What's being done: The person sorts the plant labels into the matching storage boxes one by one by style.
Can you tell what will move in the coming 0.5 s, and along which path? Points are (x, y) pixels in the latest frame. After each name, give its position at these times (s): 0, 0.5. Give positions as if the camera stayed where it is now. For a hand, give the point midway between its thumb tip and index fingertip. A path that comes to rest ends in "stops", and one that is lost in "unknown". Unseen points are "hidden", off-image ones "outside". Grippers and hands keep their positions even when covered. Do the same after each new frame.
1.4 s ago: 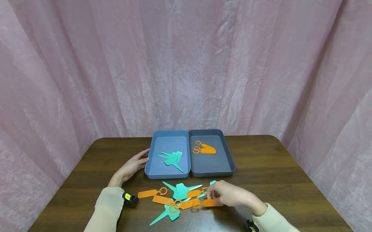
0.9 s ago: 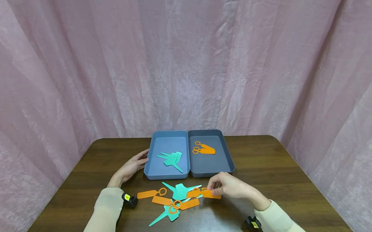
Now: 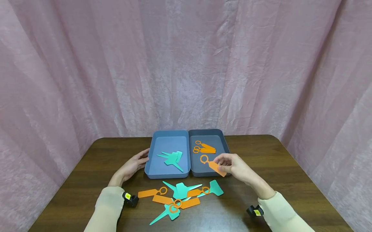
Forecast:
orange ring-top plant label: (213, 166) (216, 146)
right hand: (214, 166) (217, 146)

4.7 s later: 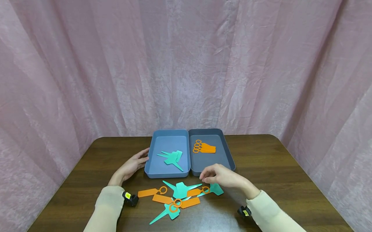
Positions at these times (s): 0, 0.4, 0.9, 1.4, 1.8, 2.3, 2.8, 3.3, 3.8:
orange ring-top plant label: (196, 192) (196, 192) (197, 193) (196, 193) (198, 193) (198, 193) (203, 182) (213, 166) (216, 150)
right hand: (200, 180) (201, 187) (202, 192) (202, 191) (201, 190) (198, 194) (204, 183) (212, 167) (216, 150)

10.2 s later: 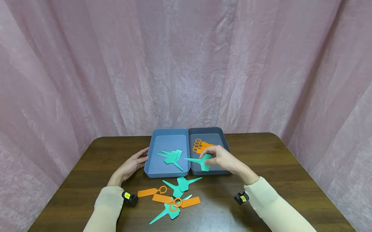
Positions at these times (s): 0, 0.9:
green T-shaped plant label: (202, 162) (183, 142)
right hand: (200, 161) (182, 140)

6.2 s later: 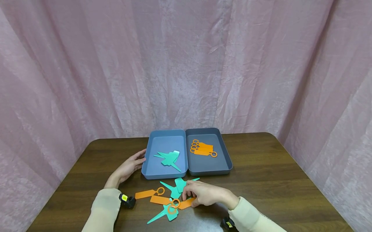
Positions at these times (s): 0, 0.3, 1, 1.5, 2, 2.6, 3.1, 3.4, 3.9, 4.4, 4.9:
orange ring-top plant label: (184, 205) (184, 205) (185, 199) (188, 196) (187, 188) (186, 187) (186, 187) (186, 183) (185, 182) (188, 188) (194, 188)
orange ring-top plant label: (163, 201) (163, 201) (165, 201) (168, 201) (168, 197) (168, 195) (169, 195) (177, 188) (180, 189) (188, 193) (193, 192)
right hand: (187, 203) (188, 202) (189, 196) (189, 191) (187, 185) (187, 184) (186, 182) (186, 179) (186, 177) (189, 182) (196, 183)

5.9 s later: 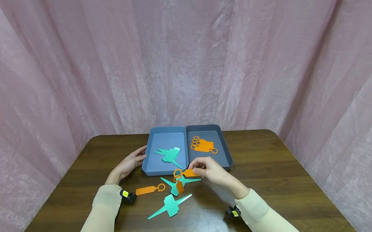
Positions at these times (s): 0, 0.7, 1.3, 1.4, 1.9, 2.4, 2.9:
orange ring-top plant label: (188, 173) (193, 184) (194, 184) (194, 183) (200, 174) (207, 162) (212, 143)
orange ring-top plant label: (179, 184) (171, 187) stops
right hand: (189, 170) (192, 181) (194, 181) (195, 179) (200, 171) (208, 160) (214, 143)

